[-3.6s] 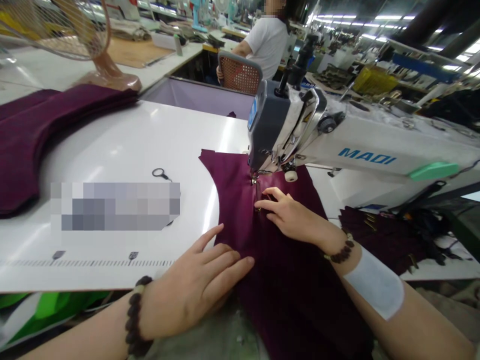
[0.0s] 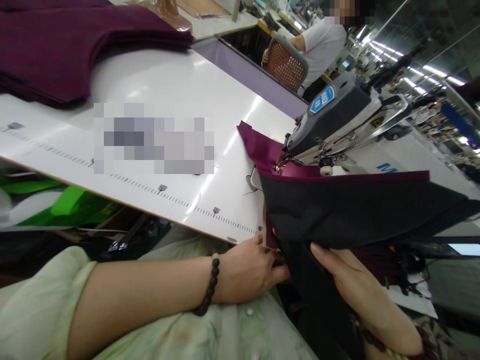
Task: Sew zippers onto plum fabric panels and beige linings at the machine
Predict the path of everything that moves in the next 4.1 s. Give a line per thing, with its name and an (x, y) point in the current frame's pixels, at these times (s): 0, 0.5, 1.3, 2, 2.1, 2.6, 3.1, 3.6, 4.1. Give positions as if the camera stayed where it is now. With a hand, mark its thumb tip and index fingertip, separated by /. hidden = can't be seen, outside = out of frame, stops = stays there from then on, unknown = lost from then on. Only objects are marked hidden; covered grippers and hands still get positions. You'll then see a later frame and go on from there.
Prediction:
plum fabric panel with zipper: (304, 215) (297, 217) (266, 235) (269, 223) (269, 224) (268, 219) (272, 213) stops
left hand: (277, 273)/(289, 269) (277, 280)/(275, 282) (256, 159)/(255, 171) (238, 258)/(268, 208) (230, 256)/(267, 214) (210, 229)/(238, 218) (265, 209)/(272, 187) (263, 213)/(274, 184) (264, 215)/(275, 184)
right hand: (308, 243)/(294, 225) (294, 247)/(280, 233) (268, 288)/(257, 257) (270, 247)/(265, 227) (271, 247)/(265, 227) (264, 248)/(264, 226) (278, 214)/(281, 191) (275, 211)/(277, 190) (275, 202)/(274, 187)

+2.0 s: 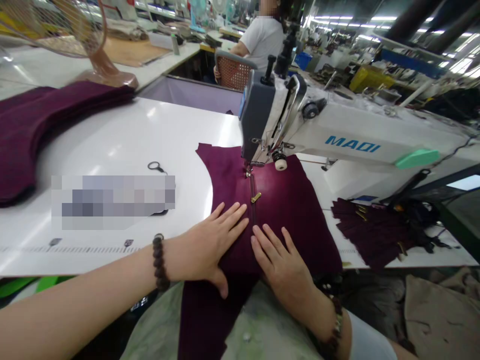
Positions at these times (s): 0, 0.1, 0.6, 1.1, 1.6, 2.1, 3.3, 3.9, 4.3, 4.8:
plum fabric panel with zipper: (253, 235) (254, 236) (252, 230) (252, 224) (252, 223) (253, 223) stops
left hand: (230, 285)/(249, 220) (224, 284)/(249, 226) (194, 264)/(220, 242) (245, 223)/(246, 196) (245, 227)/(249, 192) (247, 229)/(249, 192) (248, 225)/(251, 197) (248, 217)/(250, 191) (248, 236)/(251, 206) (249, 244)/(253, 218)
right hand: (260, 261)/(250, 240) (260, 261)/(250, 241) (257, 263)/(249, 241) (257, 223)/(254, 198) (256, 220)/(252, 198) (255, 211)/(250, 195) (254, 209)/(251, 190) (254, 203)/(251, 185) (263, 211)/(253, 197) (263, 212)/(252, 198)

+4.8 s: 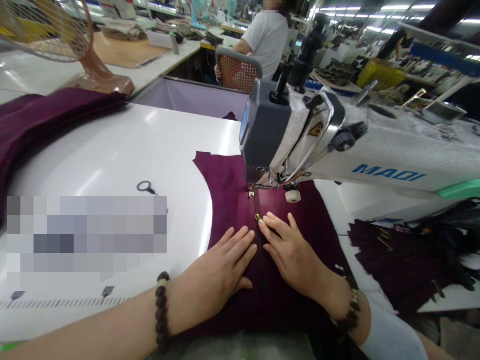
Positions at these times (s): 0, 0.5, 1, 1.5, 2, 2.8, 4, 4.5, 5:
plum fabric panel with zipper: (263, 255) (262, 251) (259, 244) (258, 243) (261, 242) (258, 226) (258, 210) (257, 201) (256, 197)
left hand: (254, 283)/(258, 248) (253, 272)/(257, 241) (251, 248)/(255, 222) (250, 246)/(254, 217) (251, 284)/(257, 249) (250, 263)/(256, 235) (254, 247)/(256, 221) (253, 230)/(257, 207) (253, 223)/(257, 200)
right hand: (269, 242)/(257, 223) (268, 235)/(256, 217) (260, 215)/(254, 198) (264, 233)/(259, 209) (268, 246)/(257, 222) (265, 232)/(256, 210) (260, 210)/(255, 194) (259, 200)/(256, 197) (259, 193)/(257, 196)

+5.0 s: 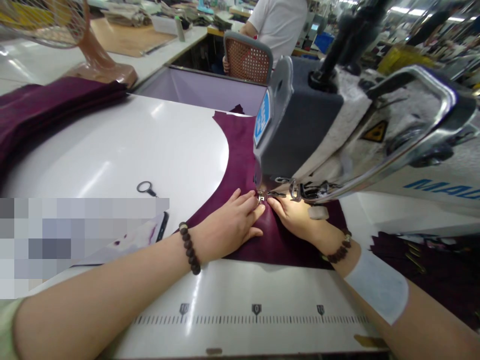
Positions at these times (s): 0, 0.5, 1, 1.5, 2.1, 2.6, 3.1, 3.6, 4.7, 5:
plum fabric panel with zipper: (266, 202) (265, 202) (275, 230) (280, 246) (279, 245) (278, 245) (277, 243) (275, 238) stops
left hand: (262, 232)/(267, 206) (263, 229)/(266, 204) (239, 207)/(247, 202) (269, 244)/(258, 208) (266, 247)/(260, 205) (266, 245)/(261, 206) (266, 244)/(263, 204) (268, 239)/(261, 201) (267, 235)/(262, 198) (267, 231)/(261, 197)
right hand: (270, 198)/(267, 200) (271, 198)/(268, 201) (287, 237)/(294, 214) (277, 219)/(271, 199) (270, 222)/(265, 201) (271, 224)/(265, 202) (270, 223)/(265, 202) (269, 218)/(263, 200) (269, 216)/(262, 198) (297, 211)/(293, 195)

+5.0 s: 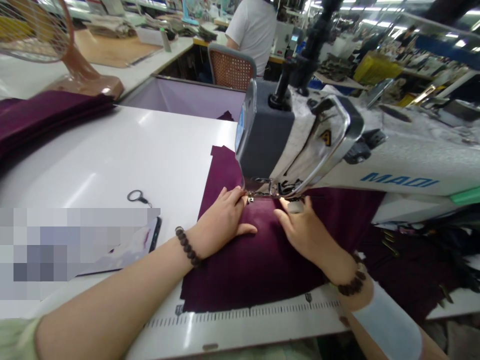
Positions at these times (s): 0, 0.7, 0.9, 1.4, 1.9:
plum fabric panel with zipper: (266, 235) (259, 236) (259, 236) (262, 236) (223, 179)
left hand: (258, 230)/(251, 199) (251, 233)/(242, 198) (252, 233)/(242, 198) (248, 242)/(242, 199) (212, 185)/(200, 162)
right hand: (284, 209)/(280, 195) (322, 206)/(322, 193) (321, 205)/(324, 194) (321, 205)/(323, 195) (299, 211)/(293, 202)

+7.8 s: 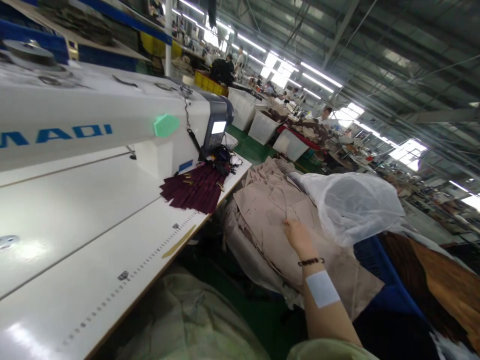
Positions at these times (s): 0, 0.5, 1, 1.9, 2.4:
beige lining piece: (293, 245) (294, 253) (97, 251) (63, 265) (70, 264)
right hand: (288, 231)/(284, 225) (291, 224)/(291, 226) (108, 302)/(92, 321) (123, 263)/(144, 265) (123, 259)/(145, 258)

